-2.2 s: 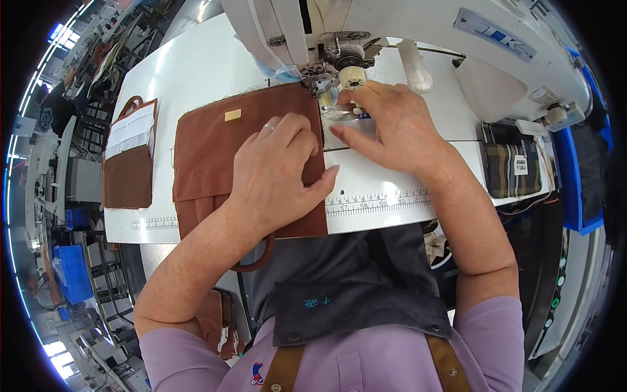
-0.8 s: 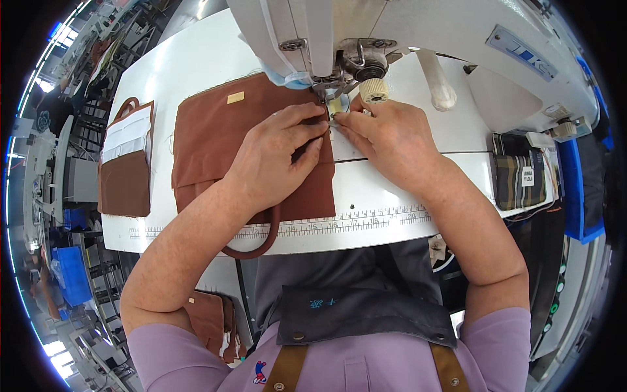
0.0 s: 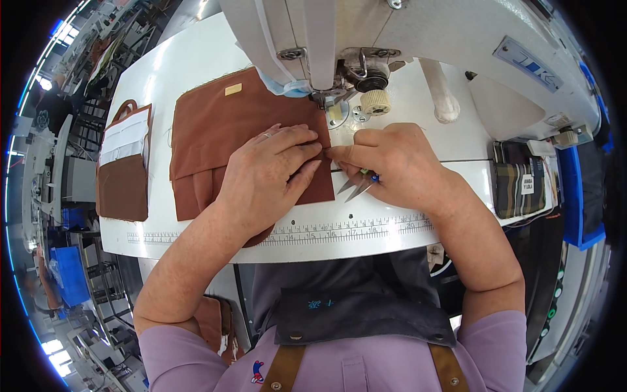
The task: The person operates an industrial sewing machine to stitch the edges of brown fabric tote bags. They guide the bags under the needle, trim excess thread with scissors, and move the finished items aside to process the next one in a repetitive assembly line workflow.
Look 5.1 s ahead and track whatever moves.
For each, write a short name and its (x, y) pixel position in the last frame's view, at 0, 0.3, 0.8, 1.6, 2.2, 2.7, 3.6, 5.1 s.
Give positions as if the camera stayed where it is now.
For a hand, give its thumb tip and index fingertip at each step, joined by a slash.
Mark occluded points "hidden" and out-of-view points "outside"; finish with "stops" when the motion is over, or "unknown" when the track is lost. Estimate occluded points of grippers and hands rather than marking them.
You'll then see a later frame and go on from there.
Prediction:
brown tote bag panel: (247, 144) (243, 123) (241, 106) (248, 211) (238, 221) (84, 285) (96, 306) (259, 201)
thread snips: (361, 182) (363, 170) (368, 160) (375, 140) (381, 126) (384, 131) (397, 115) (346, 270)
left hand: (308, 163)/(315, 145) (304, 135)/(312, 121) (300, 112)/(307, 101) (273, 302)/(261, 239) (219, 304)/(186, 300) (60, 306)/(76, 307) (72, 331)/(87, 333) (138, 182)/(152, 195)
right hand: (355, 169)/(339, 157) (349, 159)/(339, 145) (354, 150)/(348, 136) (359, 136)/(353, 124) (368, 121)/(358, 110) (375, 131)/(361, 122) (384, 115)/(371, 104) (315, 281)/(322, 284)

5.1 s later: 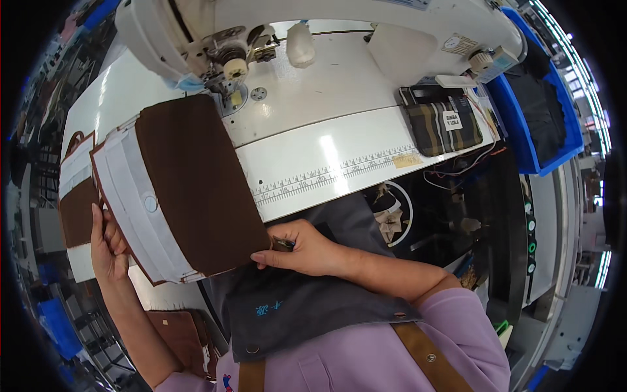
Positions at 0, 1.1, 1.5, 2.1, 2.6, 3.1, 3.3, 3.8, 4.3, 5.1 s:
brown tote bag panel: (181, 188) (131, 340) (136, 330) (179, 333) stops
brown tote bag panel: (76, 191) (76, 191) (76, 191) (76, 191) (76, 191) (78, 196) (78, 197) (34, 220) (150, 234) (174, 198)
thread snips: (282, 244) (315, 230) (312, 232) (306, 234) (304, 223) (179, 205) (150, 199) (109, 194) (211, 146) (247, 129)
left hand: (92, 204)/(105, 214) (93, 369)/(108, 379) (104, 363)/(121, 371) (165, 363)/(167, 364) (95, 201)/(82, 197) (102, 152)/(98, 159) (89, 151)/(92, 159) unknown
right hand: (254, 259)/(264, 263) (292, 238)/(296, 237) (287, 239)/(291, 237) (289, 241)/(290, 239) (268, 233)/(267, 226) (226, 212)/(223, 209) (151, 201)/(134, 197) (109, 197)/(99, 181) (208, 146)/(187, 130) (229, 154)/(251, 145)

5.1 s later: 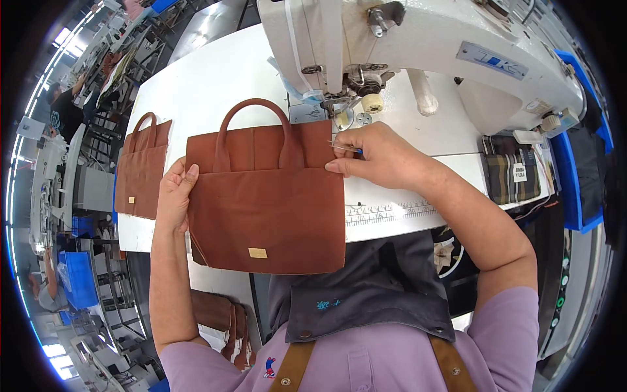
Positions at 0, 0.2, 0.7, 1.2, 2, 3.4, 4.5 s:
brown tote bag panel: (266, 199) (268, 194) (282, 188) (287, 185) (291, 182) (274, 160) (271, 155)
thread snips: (348, 149) (340, 145) (369, 137) (357, 144) (348, 150) (363, 128) hidden
left hand: (196, 165)/(200, 154) (205, 165)/(197, 146) (337, 177)/(324, 151) (336, 173)/(323, 155) (327, 160)/(320, 158) (327, 146)/(324, 120) (330, 139)/(324, 113)
right hand: (329, 169)/(348, 164) (327, 160)/(346, 156) (356, 143)/(365, 131) (361, 152)/(364, 138) (360, 155)/(365, 147) (356, 133)/(368, 124) (361, 114)/(368, 113)

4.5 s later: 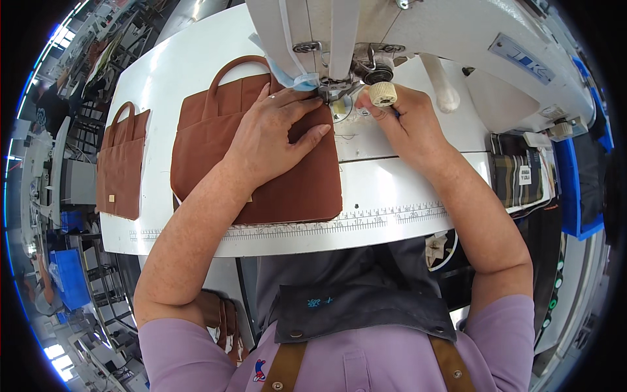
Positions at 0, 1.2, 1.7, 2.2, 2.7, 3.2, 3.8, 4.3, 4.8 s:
brown tote bag panel: (255, 152) (256, 155) (257, 148) (262, 150) (260, 150) (261, 151) (261, 150) (255, 147) (252, 139)
thread snips: hidden hidden (379, 113) (349, 118) (339, 122) (342, 119) (350, 120) (359, 159) (359, 145)
left hand: (323, 129)/(317, 99) (320, 135)/(316, 106) (318, 123)/(312, 99) (325, 148)/(309, 144) (301, 139)/(293, 140) (302, 143)/(303, 144) (318, 166)/(325, 134) (323, 174)/(327, 136) (321, 153)/(323, 120)
right hand: (361, 102)/(367, 101) (370, 73)/(358, 92) (350, 111)/(362, 111) (350, 123)/(360, 113) (342, 125)/(353, 119) (356, 133)/(352, 128) (354, 135)/(352, 125) (355, 152)/(344, 135) (356, 141)/(339, 118)

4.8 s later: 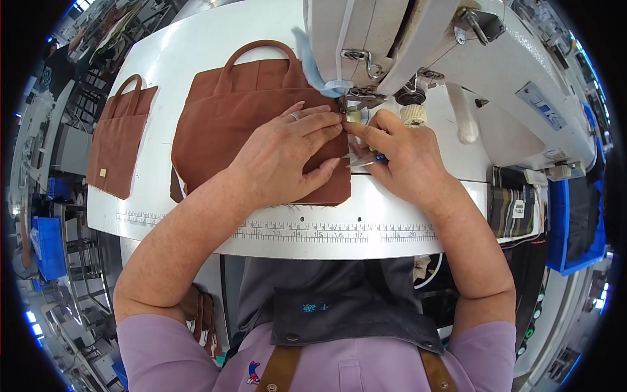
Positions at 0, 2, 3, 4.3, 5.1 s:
brown tote bag panel: (261, 134) (267, 118) (266, 120) (266, 117) (264, 116)
thread snips: (366, 158) (377, 192) (377, 188) (363, 190) (373, 196)
left hand: (329, 160)/(336, 127) (318, 169)/(321, 163) (319, 175)/(325, 171) (318, 173)/(327, 157) (303, 179)/(334, 171)
right hand: (364, 153)/(352, 128) (362, 181)/(356, 172) (355, 181)/(359, 166) (355, 172)/(351, 163) (350, 181)/(355, 173)

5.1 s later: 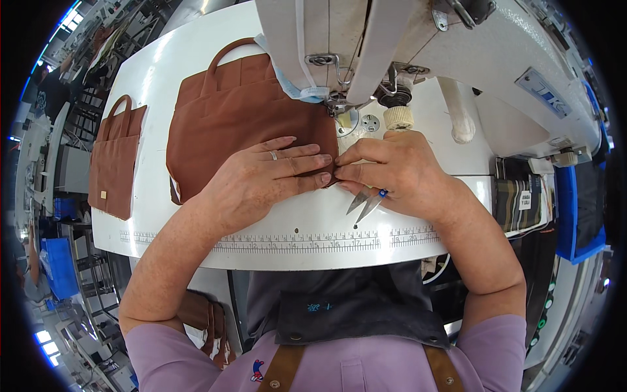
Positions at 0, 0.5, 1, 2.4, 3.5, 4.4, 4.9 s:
brown tote bag panel: (250, 127) (249, 109) (243, 91) (248, 187) (260, 205) stops
thread snips: (369, 200) (365, 173) (364, 158) (361, 155) hidden (354, 278) (358, 307)
left hand: (296, 188)/(327, 176) (291, 160)/(323, 151) (288, 118)/(321, 115) (313, 160)/(327, 124) (316, 282)/(323, 243) (310, 279)/(324, 266) (311, 276)/(313, 276)
right hand: (345, 186)/(349, 178) (350, 162)/(341, 149) (361, 158)/(341, 124) (352, 148)/(341, 123) (338, 293)/(340, 277) (321, 284)/(324, 293) (342, 287)/(338, 274)

